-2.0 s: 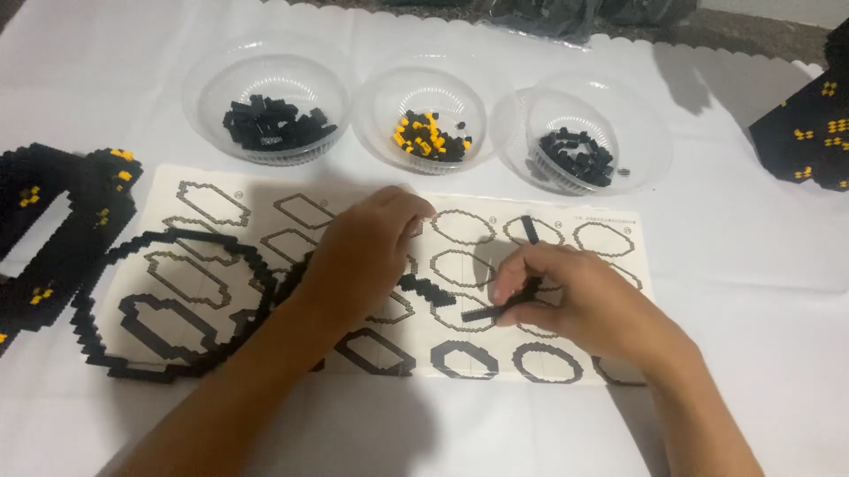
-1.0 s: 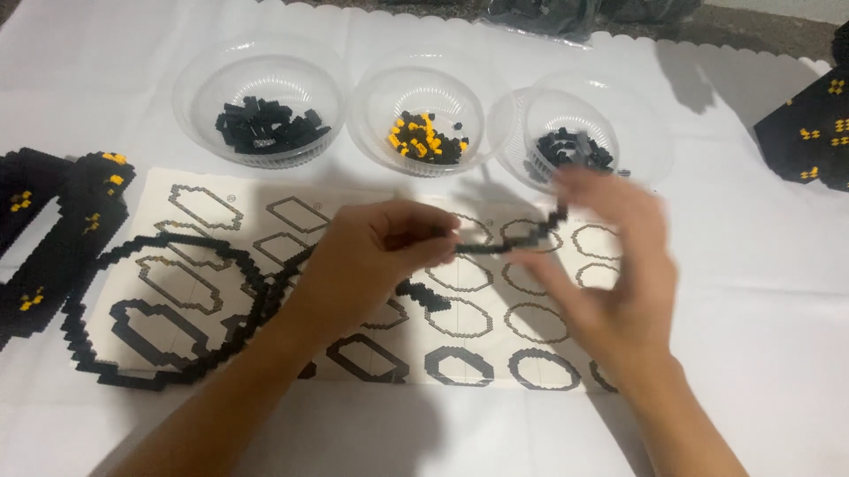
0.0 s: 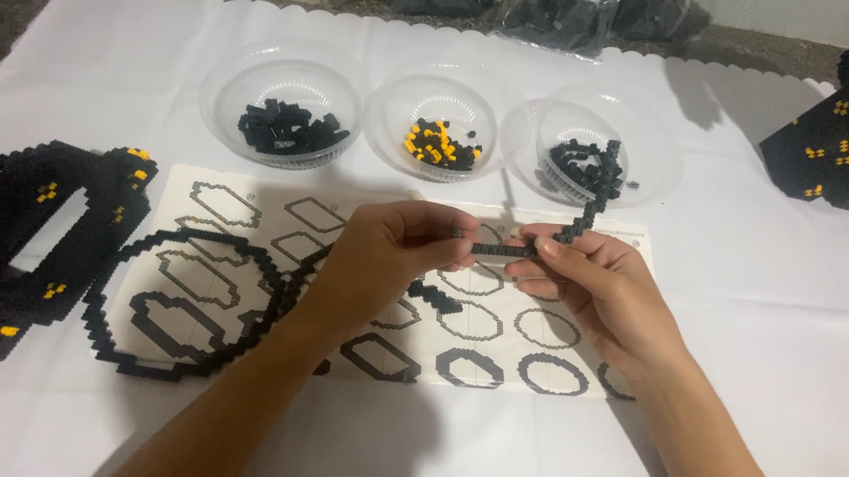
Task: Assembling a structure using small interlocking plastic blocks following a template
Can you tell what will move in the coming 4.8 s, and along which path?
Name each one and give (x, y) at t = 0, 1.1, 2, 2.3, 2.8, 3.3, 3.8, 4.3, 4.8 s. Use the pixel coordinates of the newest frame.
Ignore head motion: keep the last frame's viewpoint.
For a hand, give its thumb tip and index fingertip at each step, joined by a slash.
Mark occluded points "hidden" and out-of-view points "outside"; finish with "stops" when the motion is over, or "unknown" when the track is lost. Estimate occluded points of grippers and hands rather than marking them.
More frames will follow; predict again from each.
long curved black block strip: (573, 232) (577, 229) (577, 226) (583, 237) (591, 236) (592, 234) (593, 237) (588, 236) (550, 255)
left hand: (469, 250)/(476, 231) (455, 237)/(467, 207) (466, 244)/(475, 216) (466, 240)/(477, 215) (480, 249)/(486, 229) (479, 251)/(486, 233) (487, 258)/(494, 243) (483, 255)/(494, 235) (417, 233)/(411, 227)
right hand: (539, 247)/(530, 258) (540, 252)/(519, 240) (540, 245)/(524, 236) (520, 262)/(528, 250) (526, 263)/(536, 247) (525, 264)/(536, 247) (524, 267)/(538, 255) (526, 261)/(535, 237) (520, 265)/(527, 251)

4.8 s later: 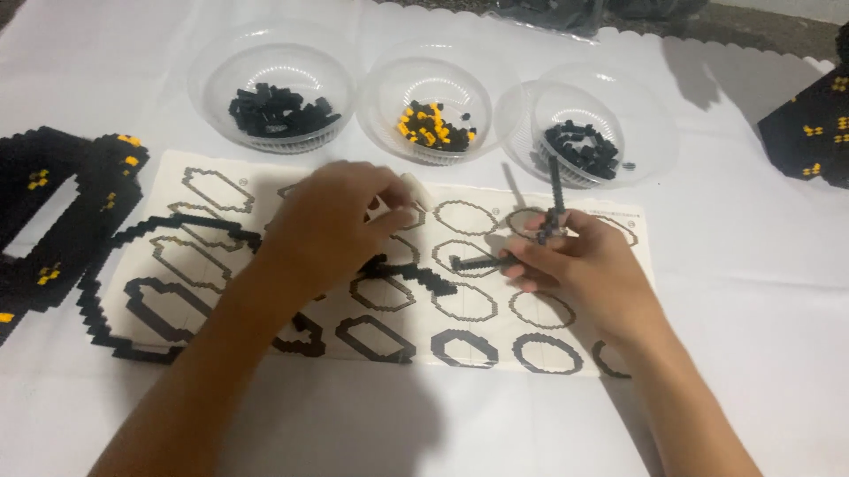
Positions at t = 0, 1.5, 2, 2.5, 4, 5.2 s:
long curved black block strip: (545, 233) (524, 249) (518, 250) (538, 251) (617, 213) (657, 226)
short stepped black block strip: (414, 273) (414, 273) (414, 273) (414, 273) (406, 271) (423, 251)
small white hammer-shaped tool: (413, 196) (495, 266) (466, 191) (415, 217) (335, 213) (335, 213)
left hand: (411, 213)/(406, 207) (467, 257)/(470, 255) (439, 192)/(442, 191) (374, 209)/(379, 203) (407, 278)/(422, 242) (418, 259)/(439, 236)
right hand: (515, 243)/(523, 230) (525, 262)/(519, 240) (518, 254)/(522, 231) (498, 273)/(488, 261) (532, 229)/(534, 199) (552, 221)/(572, 174)

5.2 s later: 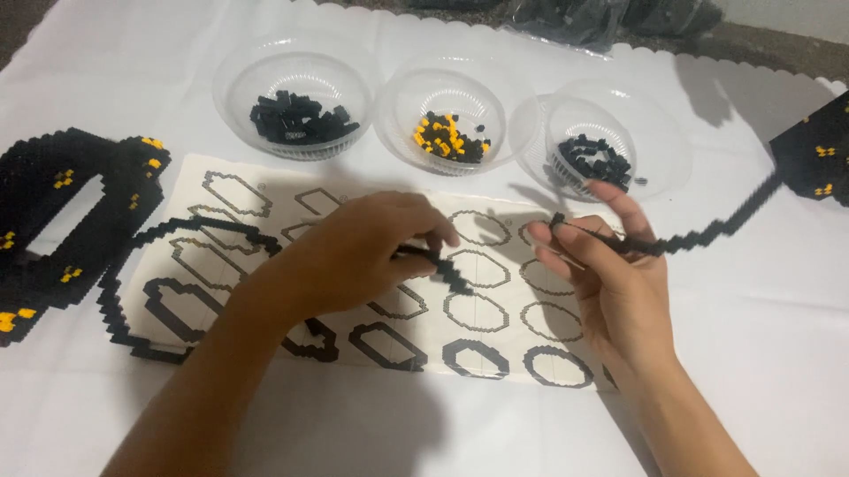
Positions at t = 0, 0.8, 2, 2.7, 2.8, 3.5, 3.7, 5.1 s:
long curved black block strip: (670, 244) (548, 269) (519, 302) stops
short stepped black block strip: (438, 262) (437, 221) (491, 222) (480, 220) (480, 222) (479, 223) (479, 220) (485, 213)
left hand: (431, 270)/(452, 247) (428, 232)/(450, 204) (491, 247)/(491, 187) (517, 251)/(518, 232) (515, 250)/(512, 235) (515, 250)/(515, 234) stops
right hand: (565, 236)/(585, 190) (495, 317)/(583, 219) (521, 263)/(518, 257) (510, 264)/(506, 262) (508, 268)/(505, 274) (512, 261)/(510, 268) (511, 261)/(511, 273) (522, 259)/(533, 226)

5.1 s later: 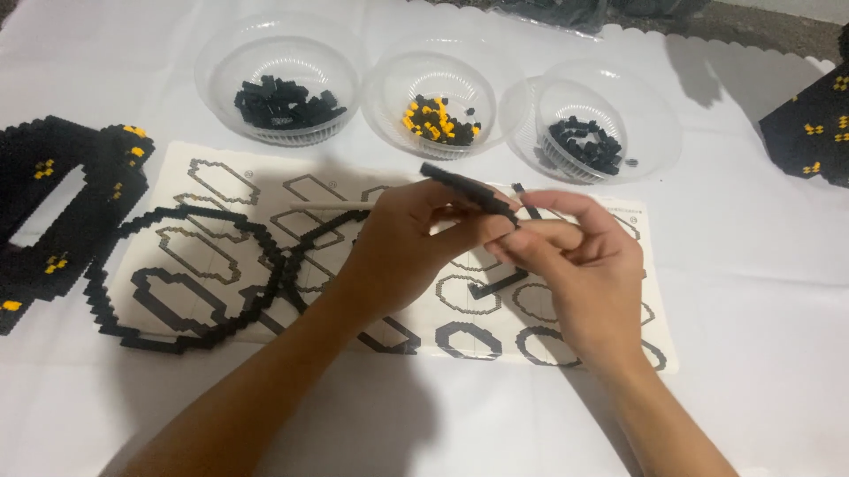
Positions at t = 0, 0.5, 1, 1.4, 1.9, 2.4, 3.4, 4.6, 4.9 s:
short stepped black block strip: (475, 192) (484, 203) (470, 206) (483, 185) (478, 183) (470, 170) (465, 209) (473, 203) (472, 201)
left hand: (501, 224)/(508, 206) (512, 235)/(521, 224) (500, 230)/(508, 202) (497, 226)/(498, 206) (493, 205)/(494, 217) (500, 205)/(497, 192) (489, 232)/(497, 197) (471, 227)/(473, 220) (467, 225)/(465, 224)
right hand: (512, 237)/(523, 204) (514, 248)/(552, 186) (512, 242)/(548, 196) (515, 236)/(513, 224) (511, 229)/(501, 211) (495, 218)/(494, 208) (507, 235)/(504, 209) (485, 250)/(485, 223) (483, 247)/(484, 227)

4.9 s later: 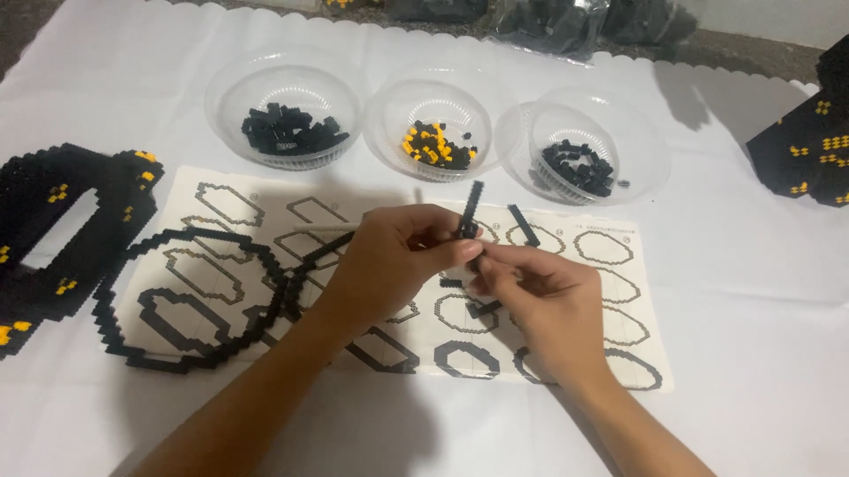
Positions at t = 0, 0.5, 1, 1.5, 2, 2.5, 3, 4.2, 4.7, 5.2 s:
short stepped black block strip: (468, 225) (471, 232) (476, 222) (465, 228) (472, 232) (465, 226) (468, 238) (484, 237) (457, 269) (457, 269)
small black block piece: hidden hidden hidden hidden hidden hidden hidden hidden (483, 247) (502, 246)
left hand: (464, 248)/(462, 247) (467, 251)/(463, 250) (482, 246)/(477, 207) (463, 235)/(465, 231) (467, 237)/(464, 249) (469, 232)/(466, 208) (470, 235)/(469, 228) (478, 242)/(477, 245) (470, 235)/(473, 226) (482, 253)/(490, 236)
right hand: (479, 269)/(480, 250) (484, 279)/(478, 261) (496, 249)/(492, 228) (485, 260)/(474, 246) (484, 268)/(482, 252) (485, 252)/(483, 237) (485, 262)/(476, 245) (488, 258)/(496, 228) (491, 267)/(501, 230) (508, 255)/(508, 227)

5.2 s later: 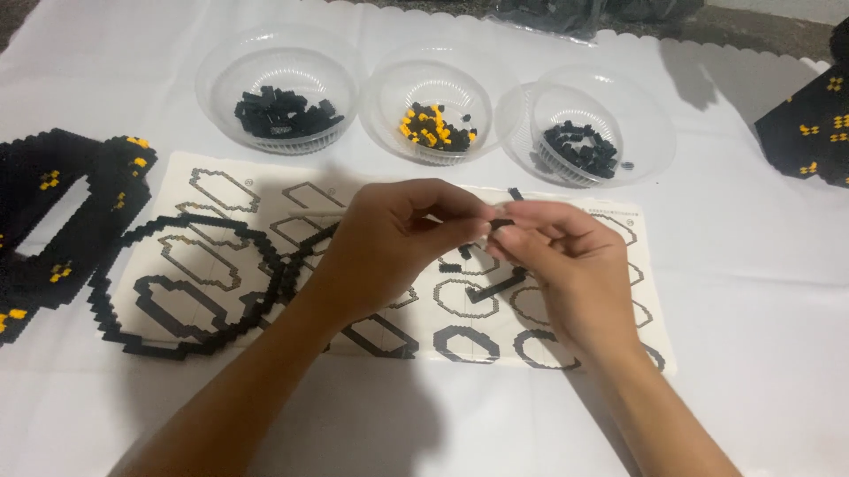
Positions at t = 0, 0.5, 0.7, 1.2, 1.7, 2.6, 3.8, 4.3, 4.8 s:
short stepped black block strip: (463, 249) (463, 249) (463, 249) (449, 239) (421, 203) (309, 123) (402, 212) (408, 202) (436, 212)
small black block piece: (500, 225) (485, 234) (458, 257) stops
left hand: (479, 232)/(487, 215) (452, 205)/(454, 200) (440, 223)/(445, 214) (447, 237)/(456, 218) (438, 208)/(448, 177) (345, 111)/(350, 113) (443, 218)/(445, 203) (452, 223)/(447, 208) (455, 216)/(472, 184)
right hand: (507, 235)/(506, 206) (496, 236)/(493, 227) (485, 249)/(484, 233) (478, 264)/(474, 235) (462, 261)/(458, 243) (442, 229)/(430, 217) (433, 258)/(434, 259) (455, 243)/(449, 241) (493, 229)/(486, 231)

